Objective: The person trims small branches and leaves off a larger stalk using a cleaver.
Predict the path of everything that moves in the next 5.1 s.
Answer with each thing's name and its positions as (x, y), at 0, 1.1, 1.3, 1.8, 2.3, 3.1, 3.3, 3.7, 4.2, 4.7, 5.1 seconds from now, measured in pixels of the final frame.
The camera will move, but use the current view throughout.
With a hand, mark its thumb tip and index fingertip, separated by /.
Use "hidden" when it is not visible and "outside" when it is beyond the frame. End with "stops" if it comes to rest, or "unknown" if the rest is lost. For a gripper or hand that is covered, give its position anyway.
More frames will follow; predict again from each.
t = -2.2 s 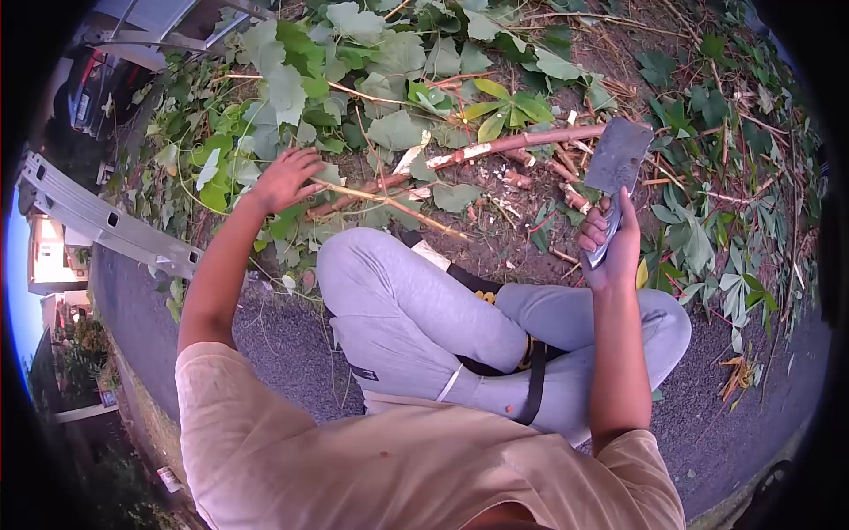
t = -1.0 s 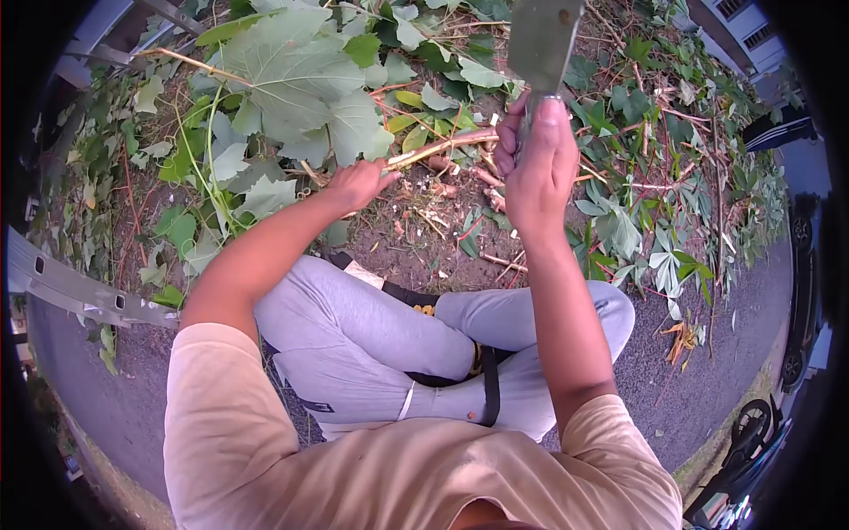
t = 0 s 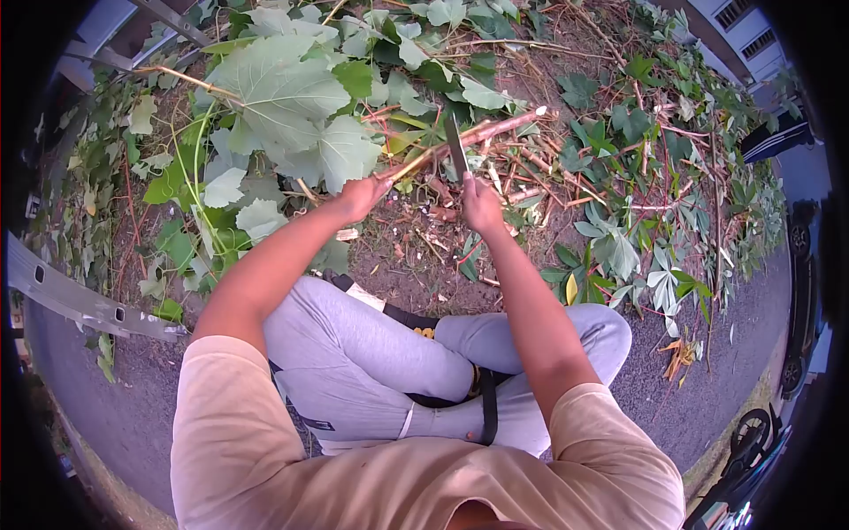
steel cleaver: (455, 143) (544, 44) (446, 139) (438, 141) (485, 47) (565, 39) (514, 97) (555, 167) (598, 209) (569, 196) (567, 202)
thin yellowish branch with large leaves: (313, 196) (311, 192) (313, 187) (313, 187) (306, 183) (267, 167) (261, 195) (267, 200) (271, 209) (254, 199) (276, 158)
left hand: (390, 182)/(375, 192) (389, 180)/(381, 184) (391, 179)/(379, 188) (391, 183)/(372, 190) (387, 186)/(367, 185) (341, 133)/(322, 141) (339, 194)/(312, 173) (325, 218)/(318, 192) (324, 232)/(327, 209) (316, 206)/(308, 193) (357, 135)/(340, 153)
right hand: (478, 165)/(473, 177) (518, 112)/(486, 124) (461, 165)/(462, 192) (461, 152)/(464, 168) (481, 82)/(466, 99) (582, 67)/(535, 81) (542, 144)/(523, 169) (571, 203)/(555, 225) (597, 239)/(585, 255) (572, 228)/(561, 247) (579, 230)/(564, 243)

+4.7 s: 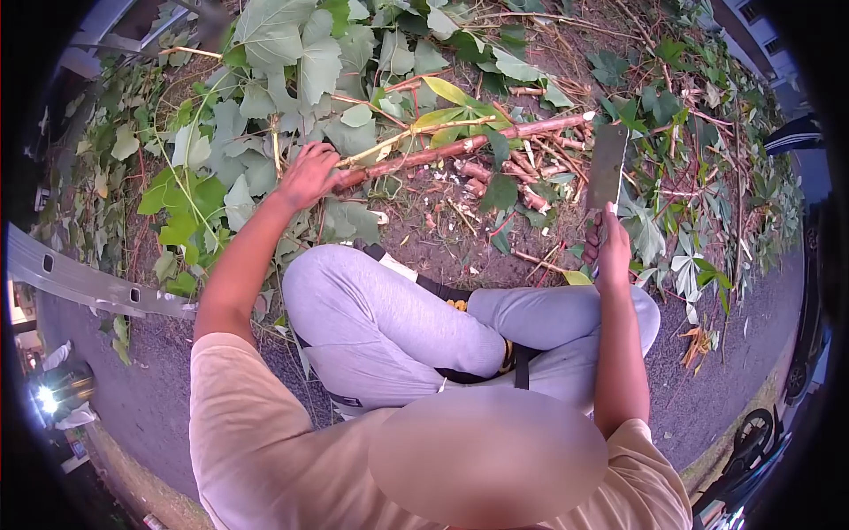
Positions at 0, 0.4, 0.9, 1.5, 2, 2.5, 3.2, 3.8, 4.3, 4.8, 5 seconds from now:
steel cleaver: (608, 172) (606, 178) (591, 170) (573, 149) (510, 120) (644, 33) (596, 62) (564, 45) outside (530, 51) outside
thin yellowish branch with large leaves: (279, 167) (303, 124) (354, 148) (357, 149) (361, 150) (358, 150) (364, 156) stops
left hand: (344, 174)/(336, 161) (392, 100)/(372, 118) (432, 142)/(417, 149) (448, 151)/(437, 148) (455, 157)/(430, 166) (452, 146)/(429, 158) (457, 149)/(438, 162) (453, 145)/(430, 161) (456, 145)/(437, 156) (460, 153)/(438, 159) (459, 154)/(439, 157)
right hand: (611, 205)/(598, 224) (617, 207)/(601, 219) (609, 197)/(595, 213) (587, 193)/(572, 212) (535, 143)/(530, 168) (622, 101)/(585, 107) (585, 119)/(559, 126) (567, 99)/(548, 121) (647, 11)/(594, 27) (556, 81)/(545, 110) (656, 9)/(603, 27)

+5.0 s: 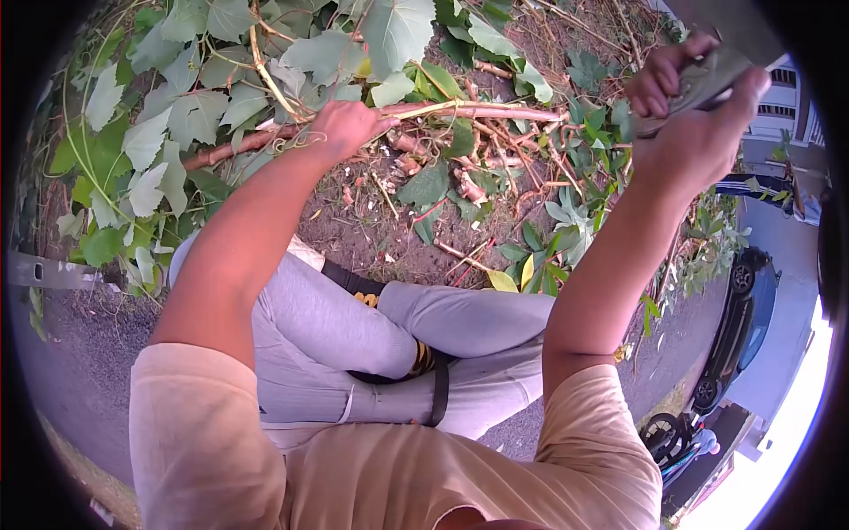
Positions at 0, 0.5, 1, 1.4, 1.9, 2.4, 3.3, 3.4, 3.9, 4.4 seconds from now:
steel cleaver: (732, 29) (548, 30) (488, 83) (734, 86) hidden (590, 1) (699, 36) (555, 53) (589, 264) (570, 358)
thin yellowish branch with large leaves: (287, 109) (295, 104) (288, 102) (290, 106) (290, 107) (289, 109) (286, 104) (284, 103) (199, 63) hidden
left hand: (398, 125)/(374, 124) (401, 128)/(372, 131) (397, 117)/(366, 125) (398, 121)/(368, 125) (400, 114)/(370, 121) (398, 108)/(365, 122) (395, 106)/(362, 119) (396, 104)/(359, 114) (223, 105)/(219, 90) unknown
right hand: (743, 72)/(663, 48) (563, 80)/(531, 108) (501, 110)/(481, 134) (650, 104)/(587, 82) (746, 95)/(666, 57) (603, 57)/(553, 72) (648, 87)/(584, 71) (543, 122)/(514, 128) (596, 299)/(601, 301) (570, 370)/(568, 372)

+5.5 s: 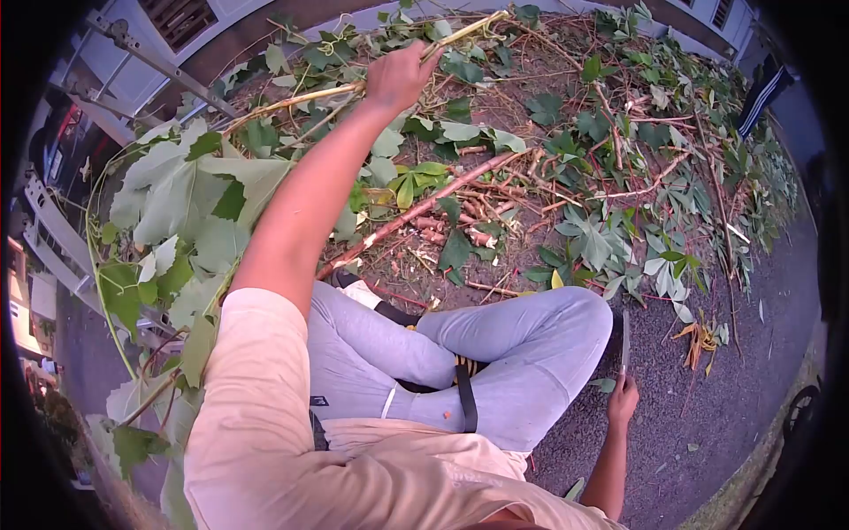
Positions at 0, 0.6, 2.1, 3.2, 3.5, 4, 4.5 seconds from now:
steel cleaver: (625, 344) (634, 359) hidden hidden hidden (630, 356) (624, 364)
thin yellowish branch with large leaves: (245, 119) (372, 135) (221, 215) (263, 175) (281, 180) (339, 202) (340, 196)
bunch of green vine leaves: hidden hidden hidden (549, 2) (603, 152) (580, 203) (580, 203)
left hand: (441, 56)/(418, 60) (556, 263)/(569, 235) (268, 196)/(241, 188) (328, 186)/(317, 176) (348, 195)/(330, 188) (406, 216)/(390, 212) (403, 224)/(380, 221)
right hand: (624, 370)/(620, 381) (610, 390)/(629, 382) (338, 186)/(361, 200) (600, 19)/(567, 7) (597, 149)/(578, 149) (613, 358)/(631, 352) (614, 390)/(625, 385)

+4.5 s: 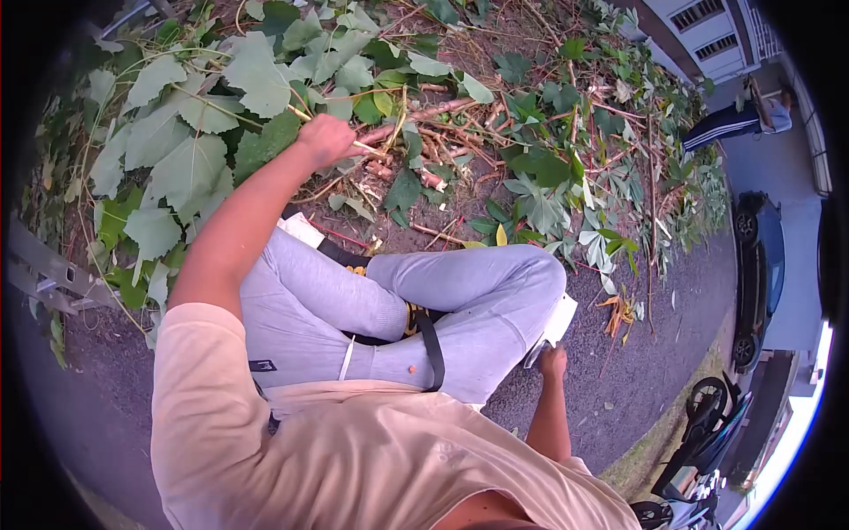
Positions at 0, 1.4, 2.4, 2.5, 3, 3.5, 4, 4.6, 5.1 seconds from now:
steel cleaver: (557, 323) (444, 86) (515, 24) (579, 27) (443, 70) (422, 44) (415, 28) (430, 230) (430, 230)
thin yellowish branch with large leaves: (292, 111) (293, 112) (234, 124) (241, 122) (235, 116) (237, 128) (184, 134) (184, 133) (180, 143)
thick reddish-brown stalk: (385, 132) (385, 132) (385, 132) (385, 132) (385, 132) (385, 132) (385, 132) (385, 132) (348, 132)
left hand: (362, 153)/(333, 146) (368, 148)/(347, 142) (284, 150)/(288, 144) (290, 145)/(293, 139) (299, 127)/(295, 124) (287, 145)/(290, 137) (246, 120)/(241, 119) (238, 111)/(234, 109) (233, 124)/(229, 123)
right hand: (548, 346)/(556, 343) (432, 115)/(434, 122) (499, 77)/(467, 84) (503, 76)/(470, 74) (445, 101)/(434, 122) (418, 92)/(415, 102) (405, 69)/(414, 88) (433, 148)/(437, 141) (412, 108)/(406, 92)

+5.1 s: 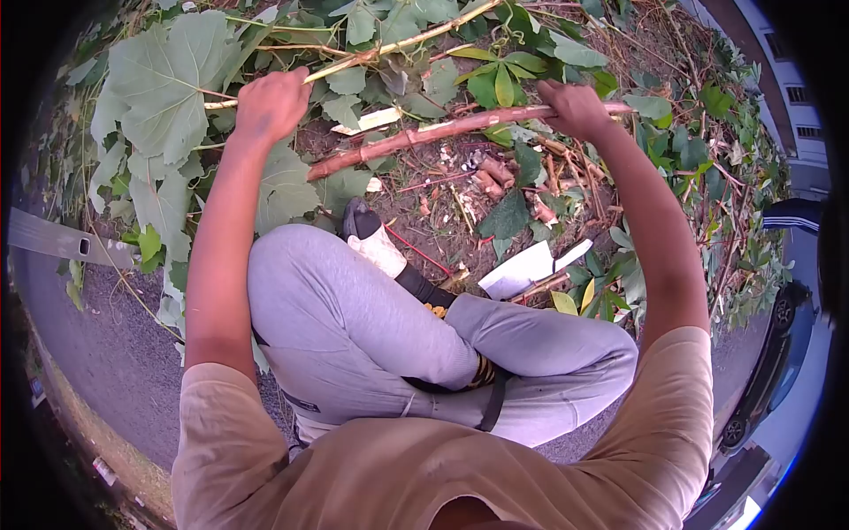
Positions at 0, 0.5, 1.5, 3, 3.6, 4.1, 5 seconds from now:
steel cleaver: (520, 270) (520, 270) (520, 270) (520, 157) (520, 166) (579, 160) (587, 183)
thin yellowish branch with large leaves: (223, 105) (231, 113) (268, 87) (343, 130) (340, 123) (349, 128) (373, 119)
thick reddish-brown stalk: (462, 126) (477, 191) (510, 185) (494, 204) stops
left hand: (305, 87)/(298, 82) (312, 105)/(307, 99) (377, 118)/(368, 108) (450, 182)/(404, 171) (446, 177)/(403, 167) (424, 191)/(408, 166) (479, 179)/(442, 160)
right hand: (548, 120)/(546, 97) (553, 220)/(555, 203) (580, 204)/(583, 178) (510, 218)/(516, 219) (511, 221)/(516, 215) (554, 200)/(564, 196) (585, 209)/(592, 202)

